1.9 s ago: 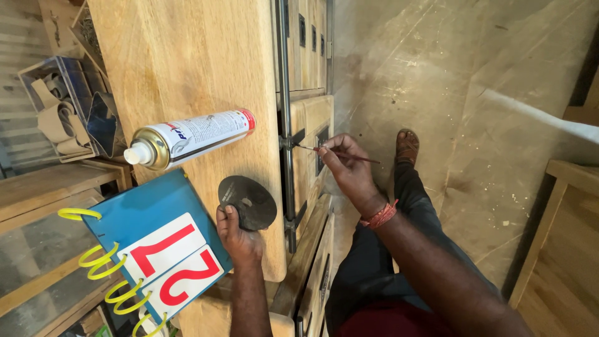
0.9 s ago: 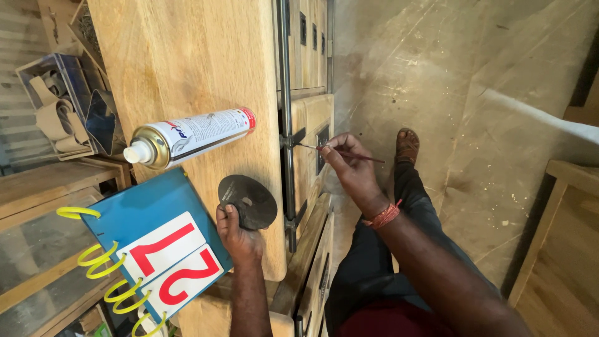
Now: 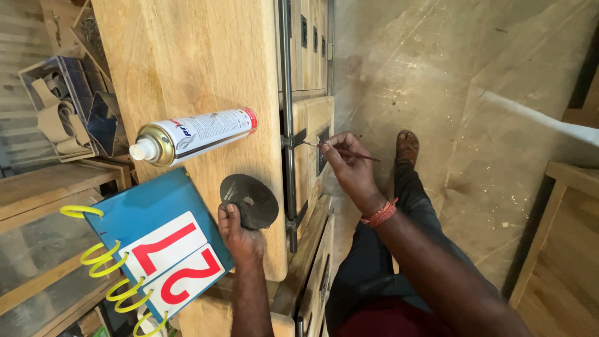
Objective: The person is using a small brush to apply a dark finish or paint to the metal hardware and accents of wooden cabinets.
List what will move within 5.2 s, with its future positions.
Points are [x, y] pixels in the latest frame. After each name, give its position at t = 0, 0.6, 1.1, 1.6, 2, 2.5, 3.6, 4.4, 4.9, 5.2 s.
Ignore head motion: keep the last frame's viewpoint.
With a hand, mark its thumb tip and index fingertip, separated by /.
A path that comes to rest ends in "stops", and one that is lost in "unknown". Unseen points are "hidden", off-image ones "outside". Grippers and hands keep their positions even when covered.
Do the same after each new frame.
black cutting disc: [249, 201] [255, 193] [342, 131] outside outside outside outside outside stops
thin red-handled paintbrush: [341, 151] [437, 162] [540, 125] outside outside outside outside outside outside outside
left hand: [230, 207]/[234, 203] [234, 201]/[238, 194] [317, 142]/[320, 136] outside outside outside outside outside stops
right hand: [325, 148]/[328, 146] [418, 157]/[418, 154] [493, 126]/[495, 107] outside outside outside outside outside outside outside

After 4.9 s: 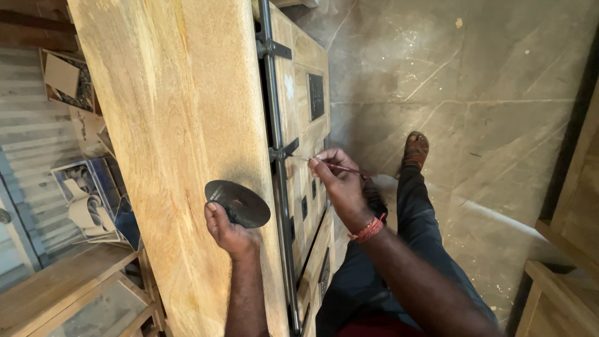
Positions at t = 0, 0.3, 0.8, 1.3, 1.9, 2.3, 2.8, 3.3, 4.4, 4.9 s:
thin red-handled paintbrush: [331, 166] [332, 169] [332, 168] [331, 170] [332, 167] [334, 168] [335, 168] [336, 168] [336, 168] [351, 171]
left hand: [211, 205]/[219, 198] [210, 206]/[219, 198] [210, 207]/[219, 200] [211, 206]/[219, 200] [211, 206]/[220, 200] [213, 206]/[222, 200] [213, 207]/[222, 201] [214, 208]/[223, 203] [215, 209]/[224, 204] [211, 215]/[220, 216]
right hand: [314, 162]/[317, 160] [314, 166]/[317, 165] [315, 165]/[318, 164] [313, 167]/[317, 166] [313, 165]/[317, 164] [315, 164]/[319, 163] [317, 165]/[320, 165] [315, 164]/[319, 164] [316, 165]/[318, 165] [329, 167]/[333, 167]

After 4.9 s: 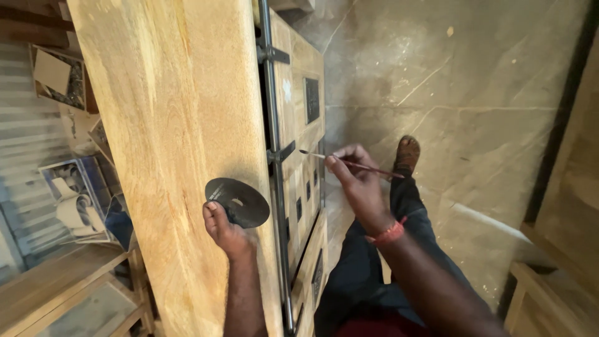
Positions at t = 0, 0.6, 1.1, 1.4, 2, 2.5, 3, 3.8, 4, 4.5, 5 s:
black cutting disc: [237, 202] [269, 210] [264, 197] [213, 172] [212, 157] [217, 156] [218, 156] stops
thin red-handled paintbrush: [351, 164] [348, 238] [334, 213] [350, 156] [304, 121] stops
left hand: [212, 205]/[220, 206] [240, 207]/[246, 206] [235, 194]/[241, 197] [187, 170]/[197, 181] [183, 155]/[196, 166] [187, 155]/[200, 165] [189, 154]/[201, 163] stops
right hand: [330, 160]/[334, 160] [318, 228]/[312, 218] [311, 210]/[305, 200] [327, 158]/[332, 155] [285, 115]/[289, 115] stops

